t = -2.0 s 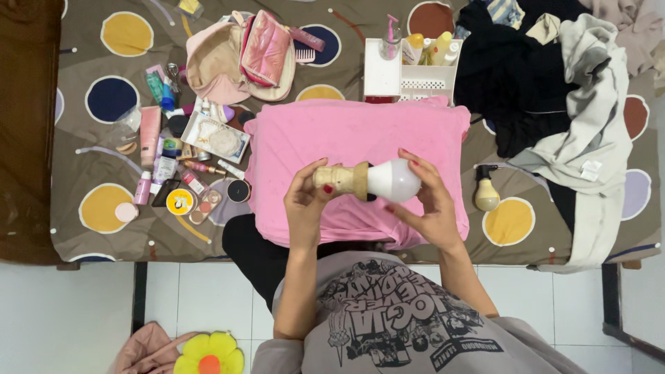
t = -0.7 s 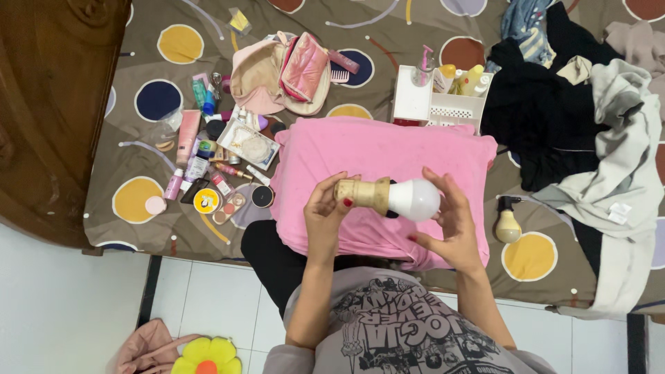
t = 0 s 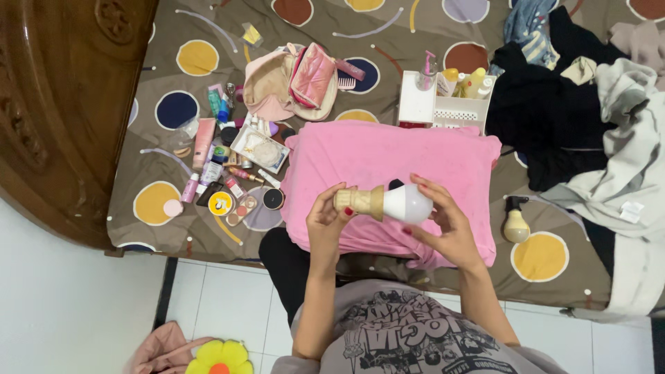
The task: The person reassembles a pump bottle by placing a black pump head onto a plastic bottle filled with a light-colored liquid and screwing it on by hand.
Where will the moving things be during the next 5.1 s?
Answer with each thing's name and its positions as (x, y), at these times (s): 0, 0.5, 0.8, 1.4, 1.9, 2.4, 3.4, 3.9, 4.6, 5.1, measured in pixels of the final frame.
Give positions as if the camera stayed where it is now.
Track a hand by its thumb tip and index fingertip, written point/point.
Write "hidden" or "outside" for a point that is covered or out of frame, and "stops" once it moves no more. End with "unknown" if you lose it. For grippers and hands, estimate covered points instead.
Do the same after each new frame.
white light bulb in beige socket: (384, 203) (449, 253) (481, 348) outside outside outside outside outside outside (649, 227)
left hand: (352, 207)/(344, 185) (408, 257)/(402, 213) (408, 290)/(399, 260) outside outside outside outside outside outside/(646, 217) (638, 238)/(606, 216)
right hand: (406, 235)/(420, 184) (474, 247)/(467, 223) (481, 347)/(521, 288) outside outside outside outside outside outside (619, 246)/(608, 235)

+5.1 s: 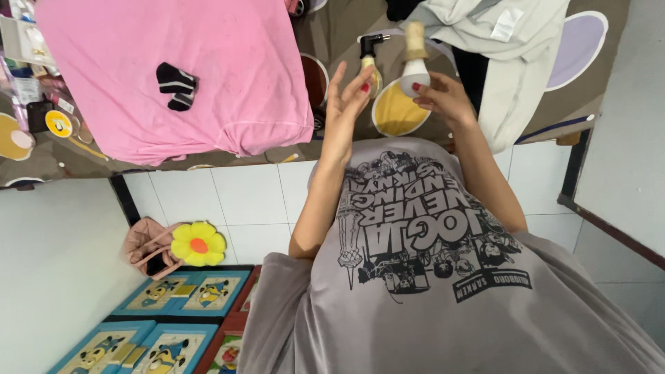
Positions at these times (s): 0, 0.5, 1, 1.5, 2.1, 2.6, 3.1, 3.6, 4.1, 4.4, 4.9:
white light bulb in beige socket: (416, 60) (413, 56) (405, 56) (406, 63) (404, 63) (413, 61) (376, 60) stops
cream bulb with black plug socket: (370, 64) (370, 64) (370, 64) (370, 64) (370, 64) (370, 64) (363, 52) (351, 39) (303, 15) (222, 46) (145, 165)
left hand: (362, 88)/(345, 60) (353, 85)/(347, 61) (337, 84)/(332, 57) (339, 80)/(338, 53) (331, 86)/(330, 60) (328, 98)/(329, 74) (299, 109)/(297, 87) (303, 110)/(303, 90) (288, 131)/(284, 112) (252, 170)/(247, 154) (124, 225)/(86, 217)
right hand: (421, 87)/(423, 72) (407, 70)/(415, 62) (399, 69)/(409, 60) (397, 78)/(410, 59) (396, 78)/(408, 61) (405, 71)/(428, 44) (354, 69)/(379, 59) (347, 53)/(357, 55) (319, 36)/(320, 31) (253, 76)/(249, 48) (177, 191)/(168, 154)

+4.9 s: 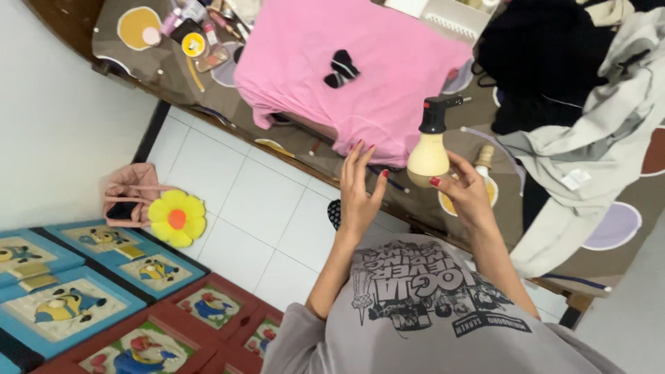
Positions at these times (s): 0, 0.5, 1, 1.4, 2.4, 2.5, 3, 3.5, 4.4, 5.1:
cream bulb with black plug socket: (430, 145) (354, 107) (406, 110) (458, 57) outside outside outside outside outside outside
left hand: (385, 173)/(372, 147) (293, 167)/(286, 144) (332, 146)/(329, 120) (351, 95)/(349, 67) outside outside outside outside outside outside
right hand: (436, 181)/(441, 150) (368, 152)/(376, 126) (408, 155)/(420, 132) (444, 120)/(461, 93) (425, 58)/outside (420, 45)/outside outside (434, 2)/outside (454, 21)/outside (432, 55)/(485, 3)

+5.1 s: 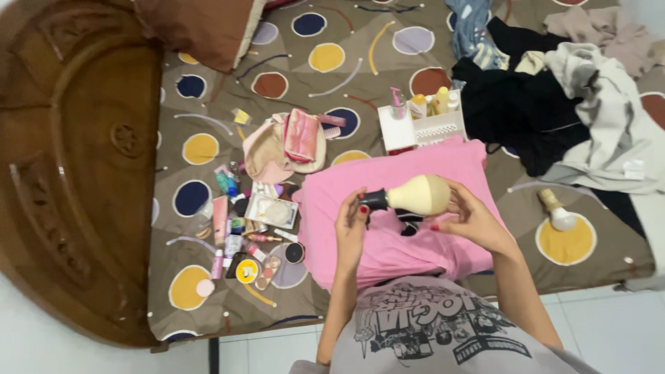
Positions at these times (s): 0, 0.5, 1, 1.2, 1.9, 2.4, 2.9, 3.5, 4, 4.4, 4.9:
cream bulb with black plug socket: (408, 196) (411, 206) (392, 216) (389, 208) (405, 202) (413, 183) (398, 192) (415, 202) (395, 197) (390, 190) (374, 180)
left hand: (365, 207)/(361, 190) (369, 223)/(359, 200) (350, 218)/(344, 203) (352, 216)/(343, 206) (374, 222)/(348, 186) (359, 187)/(364, 171) (353, 201)/(342, 176) (361, 197)/(368, 180) (355, 190)/(352, 179) (353, 210)/(346, 179) (345, 191)/(334, 170)
right hand: (434, 226)/(434, 177) (431, 226)/(442, 182) (418, 244)/(411, 203) (419, 232)/(427, 174) (433, 213)/(429, 181) (436, 214)/(437, 181) (422, 203)/(423, 170) (422, 235)/(438, 202) (410, 228)/(442, 174) (405, 201)/(422, 158) (397, 192)/(401, 149)

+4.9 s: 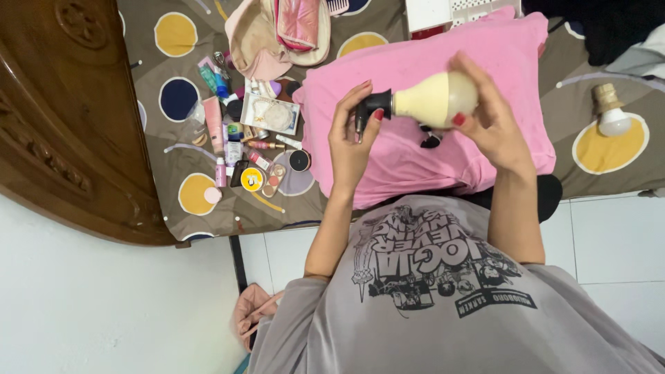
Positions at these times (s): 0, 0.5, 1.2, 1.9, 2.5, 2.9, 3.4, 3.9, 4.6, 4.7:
cream bulb with black plug socket: (420, 103) (437, 109) (439, 121) (417, 105) (455, 91) (442, 85) (418, 108) (430, 101) (440, 93) (434, 97)
left hand: (380, 116)/(367, 89) (391, 151)/(359, 84) (396, 130)/(385, 88) (386, 96)/(358, 51) (370, 85)/(391, 38) (392, 73)/(384, 41) (368, 80)/(361, 34) (419, 107)/(379, 54) (425, 103)/(407, 52) (416, 95)/(401, 52)
right hand: (450, 121)/(462, 59) (451, 135)/(466, 78) (475, 150)/(478, 96) (441, 155)/(461, 88) (443, 141)/(501, 101) (449, 137)/(511, 85) (428, 149)/(449, 94) (437, 141)/(483, 100) (426, 138)/(474, 89) (426, 142)/(471, 90)

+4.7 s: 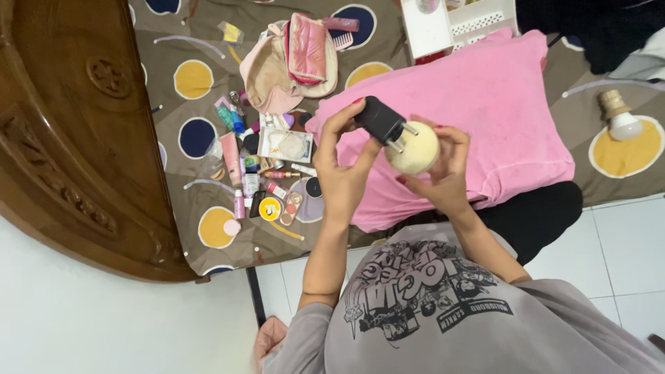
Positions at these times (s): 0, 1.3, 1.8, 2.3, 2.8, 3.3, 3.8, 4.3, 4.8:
cream bulb with black plug socket: (400, 138) (433, 140) (419, 131) (427, 135) (410, 145) (435, 132) (420, 157) (416, 149) (421, 156)
left hand: (380, 139)/(359, 103) (381, 115)/(366, 65) (397, 124)/(341, 72) (400, 136)/(378, 92) (383, 130)/(364, 91) (388, 147)/(351, 95) (362, 136)/(358, 99) (398, 147)/(345, 101) (384, 150)/(350, 100)
right hand: (402, 178)/(437, 127) (436, 189)/(474, 133) (428, 184)/(483, 122) (431, 187)/(474, 141) (449, 191)/(466, 117) (434, 188)/(478, 141) (459, 178)/(439, 136) (420, 193)/(457, 149) (437, 201)/(457, 146)

